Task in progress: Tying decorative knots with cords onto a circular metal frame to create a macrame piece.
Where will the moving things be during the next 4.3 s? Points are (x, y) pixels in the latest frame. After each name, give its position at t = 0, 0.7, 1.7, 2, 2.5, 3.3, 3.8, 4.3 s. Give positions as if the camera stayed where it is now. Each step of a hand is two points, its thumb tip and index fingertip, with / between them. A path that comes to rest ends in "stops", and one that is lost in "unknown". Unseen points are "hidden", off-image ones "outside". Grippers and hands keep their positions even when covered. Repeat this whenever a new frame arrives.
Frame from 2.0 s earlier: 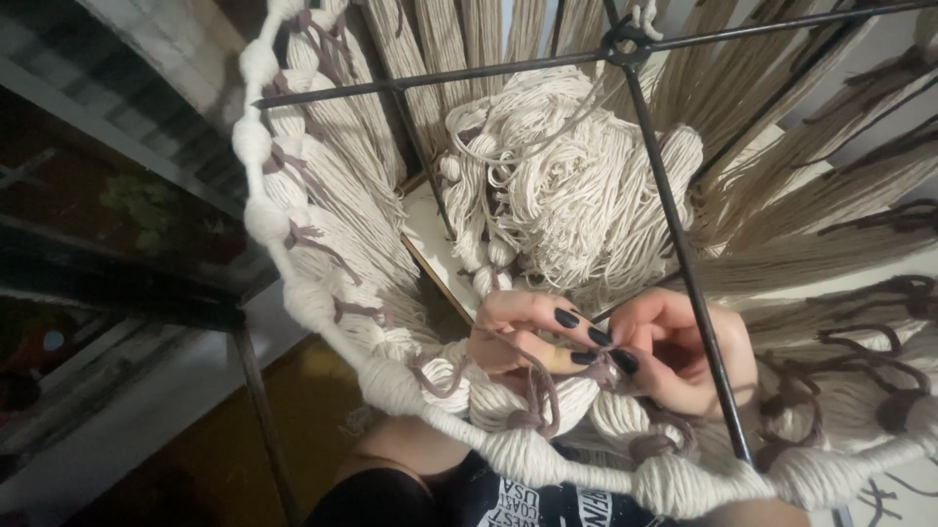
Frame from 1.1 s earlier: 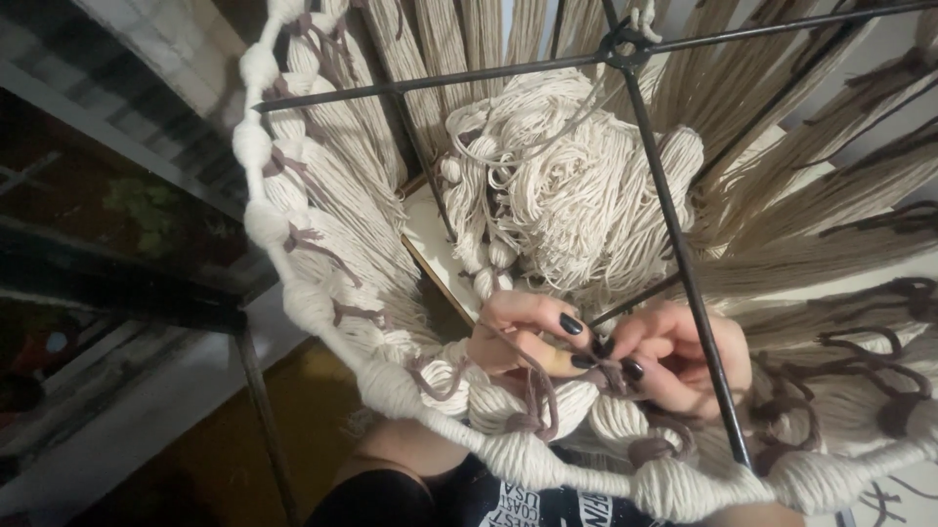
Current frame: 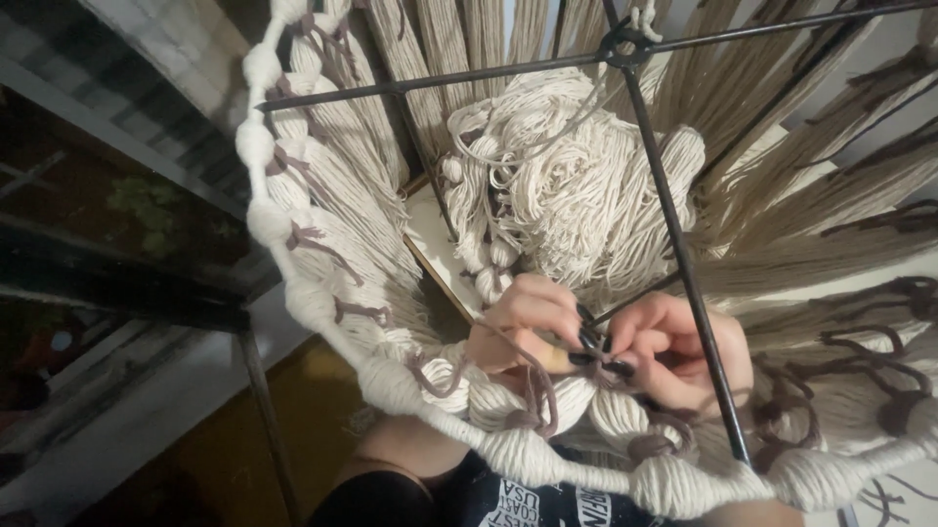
short brown cord: (605, 369) (599, 365) (607, 367) (611, 365) (608, 360) (611, 347) (610, 350) (602, 356)
left hand: (591, 362)/(578, 355) (595, 361)/(581, 355) (592, 365)/(586, 363) (587, 371)/(588, 371) (593, 365)/(583, 364) (565, 366)/(605, 347) (539, 369)/(585, 323) (529, 402)/(596, 336)
right hand: (619, 359)/(607, 340) (613, 361)/(603, 344) (624, 354)/(602, 334) (627, 357)/(613, 338) (636, 346)/(622, 326) (727, 493)/(727, 459) (732, 434)/(715, 386) (646, 388)/(643, 387)

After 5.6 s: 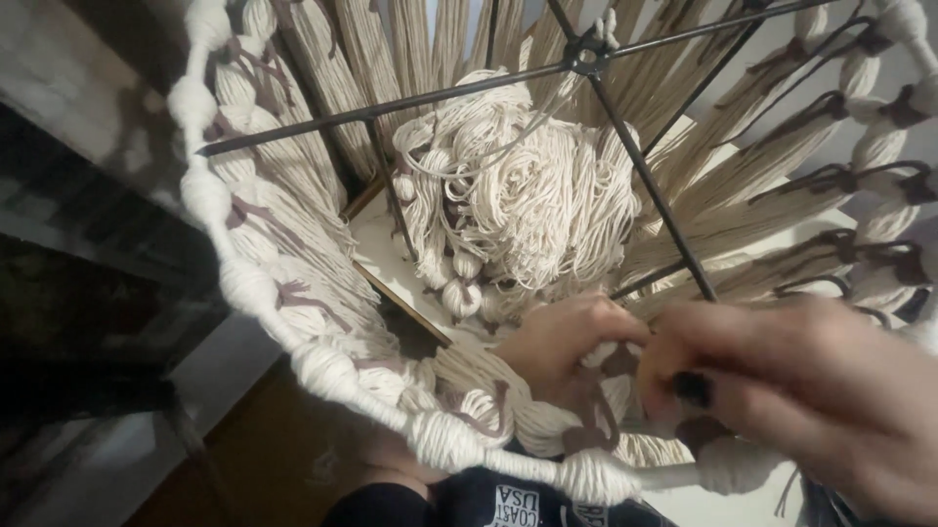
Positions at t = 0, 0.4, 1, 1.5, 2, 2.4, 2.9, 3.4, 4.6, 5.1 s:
short brown cord: (621, 362) (610, 371) (615, 368) (623, 357) (610, 354) (615, 359) (620, 396) (613, 371) stops
bundle of cream cords: hidden hidden (589, 364) (600, 348) (595, 353) hidden hidden hidden (572, 357) (581, 373)
left hand: (626, 385)/(647, 364) (611, 398)/(612, 342) (609, 320)/(620, 311) (626, 341)/(612, 307) (619, 331)/(620, 319) (592, 358)/(615, 359) (594, 395)/(601, 381) (612, 357)/(608, 355) (523, 323)/(567, 300) (594, 407)/(627, 375)
right hand: (693, 393)/(680, 420) (682, 436)/(681, 435) (674, 402)/(656, 385) (660, 386)/(687, 408) (686, 367)/(696, 407) (687, 376)/(704, 408) (696, 392)/(700, 404) unknown

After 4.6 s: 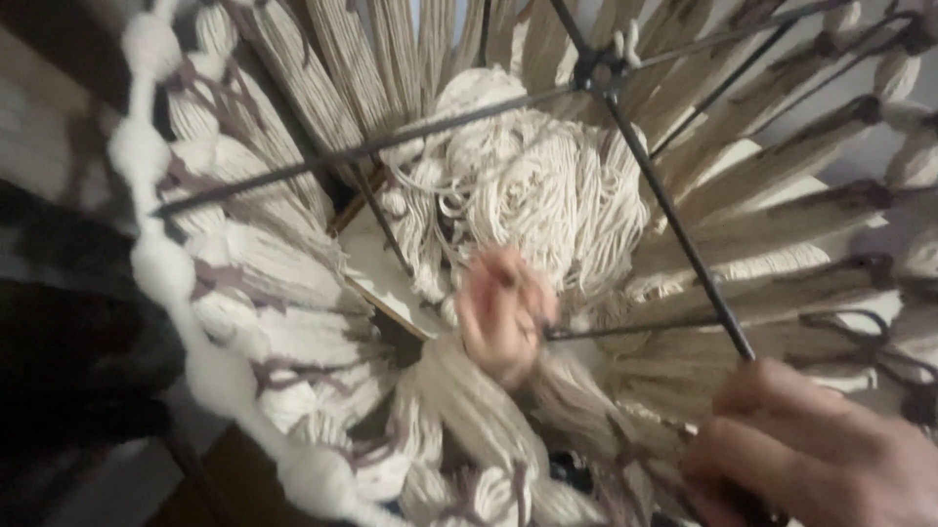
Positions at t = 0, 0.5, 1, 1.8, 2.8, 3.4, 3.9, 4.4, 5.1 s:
short brown cord: (630, 436) (631, 444) (675, 454) hidden outside stops
bundle of cream cords: (575, 392) (586, 414) (630, 342) (604, 461) (570, 475) outside outside outside (601, 503)
left hand: (520, 354)/(567, 329) (602, 464)/(636, 417) (638, 340)/(678, 329) (599, 448)/(630, 490) (568, 499)/(525, 459) outside/(592, 488) outside outside/(647, 519) outside/(639, 495)
right hand: (678, 455)/(702, 497) (686, 438)/(671, 442) (720, 451)/(705, 464) (734, 444)/(720, 439) outside/(645, 526) outside outside (611, 474)/(592, 497) (597, 443)/(588, 467)

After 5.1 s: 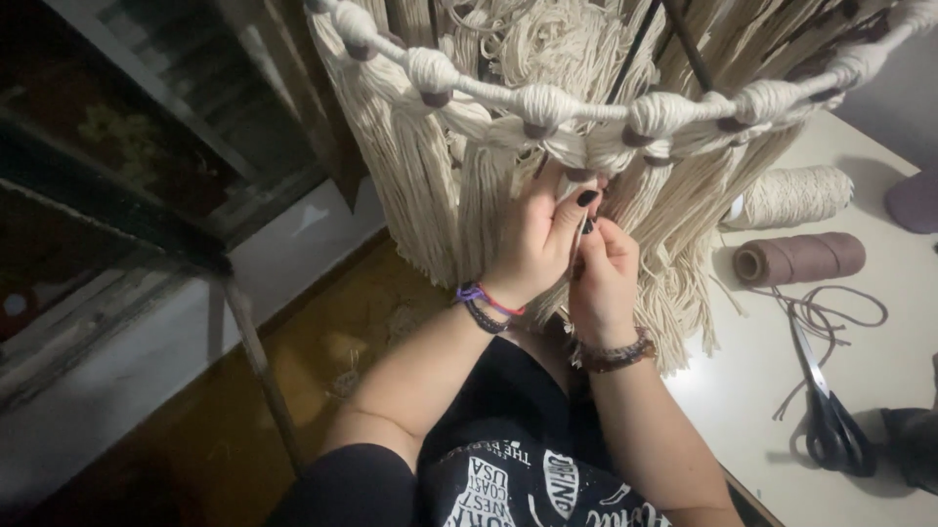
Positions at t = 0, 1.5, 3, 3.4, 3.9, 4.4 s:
bundle of cream cords: (576, 242) (541, 227) (555, 253) (555, 241) (560, 239) (553, 247)
left hand: (594, 185)/(600, 179) (529, 177)/(553, 184) (553, 243)/(549, 225) (538, 263)/(534, 254) (558, 236)/(552, 219) (535, 243)/(554, 254)
right hand: (585, 222)/(574, 244) (562, 168)/(550, 168) (570, 332)/(576, 306) (604, 266)/(619, 256) (579, 229)/(583, 218) (552, 211)/(554, 207)

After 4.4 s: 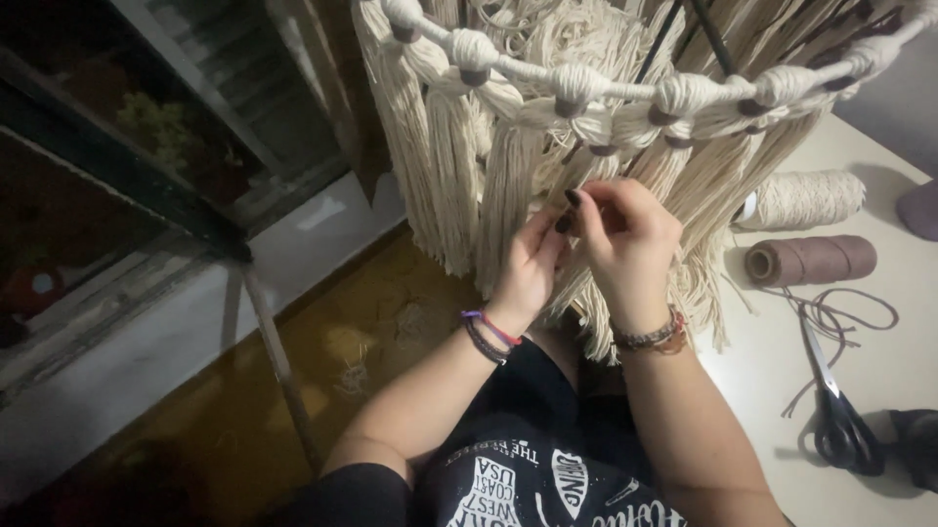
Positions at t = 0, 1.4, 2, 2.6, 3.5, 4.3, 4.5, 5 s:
left hand: (559, 223)/(577, 234) (556, 225)/(563, 216) (549, 232)/(554, 230) (539, 237)/(549, 238) (562, 216)/(571, 203) (580, 209)/(573, 193) (589, 223)/(584, 211) (567, 209)/(564, 208)
right hand: (576, 193)/(579, 189) (589, 220)/(580, 216) (586, 212)/(587, 212) (593, 231)/(585, 234) (553, 296)/(553, 292) (592, 210)/(605, 211) (577, 237)/(589, 232) (576, 230)/(582, 232)

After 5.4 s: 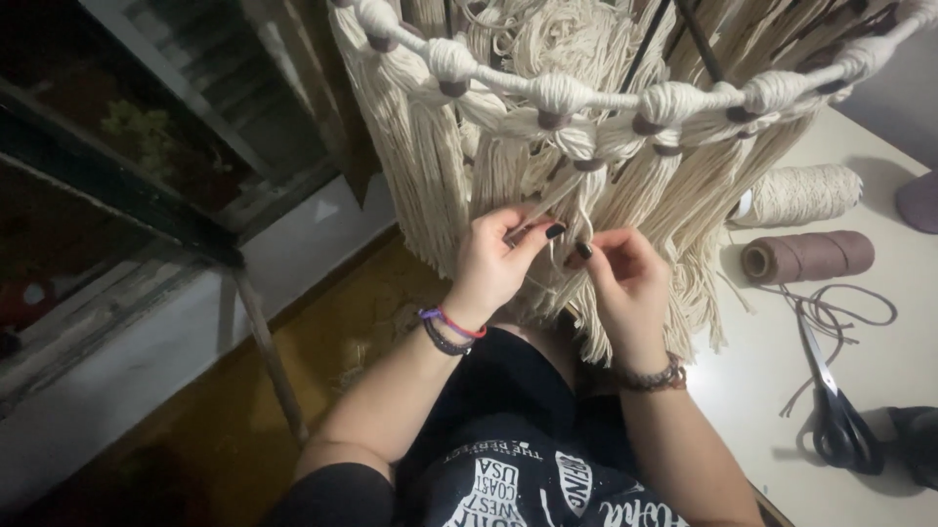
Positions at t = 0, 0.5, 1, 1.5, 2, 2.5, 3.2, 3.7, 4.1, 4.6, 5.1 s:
left hand: (552, 228)/(552, 228) (553, 239)/(550, 230) (552, 223)/(549, 240) (555, 224)/(551, 221) (568, 232)/(557, 228) (577, 228)/(576, 220) (573, 233)/(570, 242) (561, 220)/(564, 223) (560, 218)/(563, 223) (564, 230)/(559, 243) (553, 213)/(556, 219)
right hand: (574, 244)/(578, 242) (583, 255)/(584, 248) (571, 213)/(577, 219) (589, 218)/(602, 216) (583, 197)/(597, 199) (579, 232)/(581, 231) (583, 253)/(575, 250) (590, 204)/(595, 206) (586, 219)/(588, 229) (590, 230)/(591, 226) (588, 213)/(591, 214)

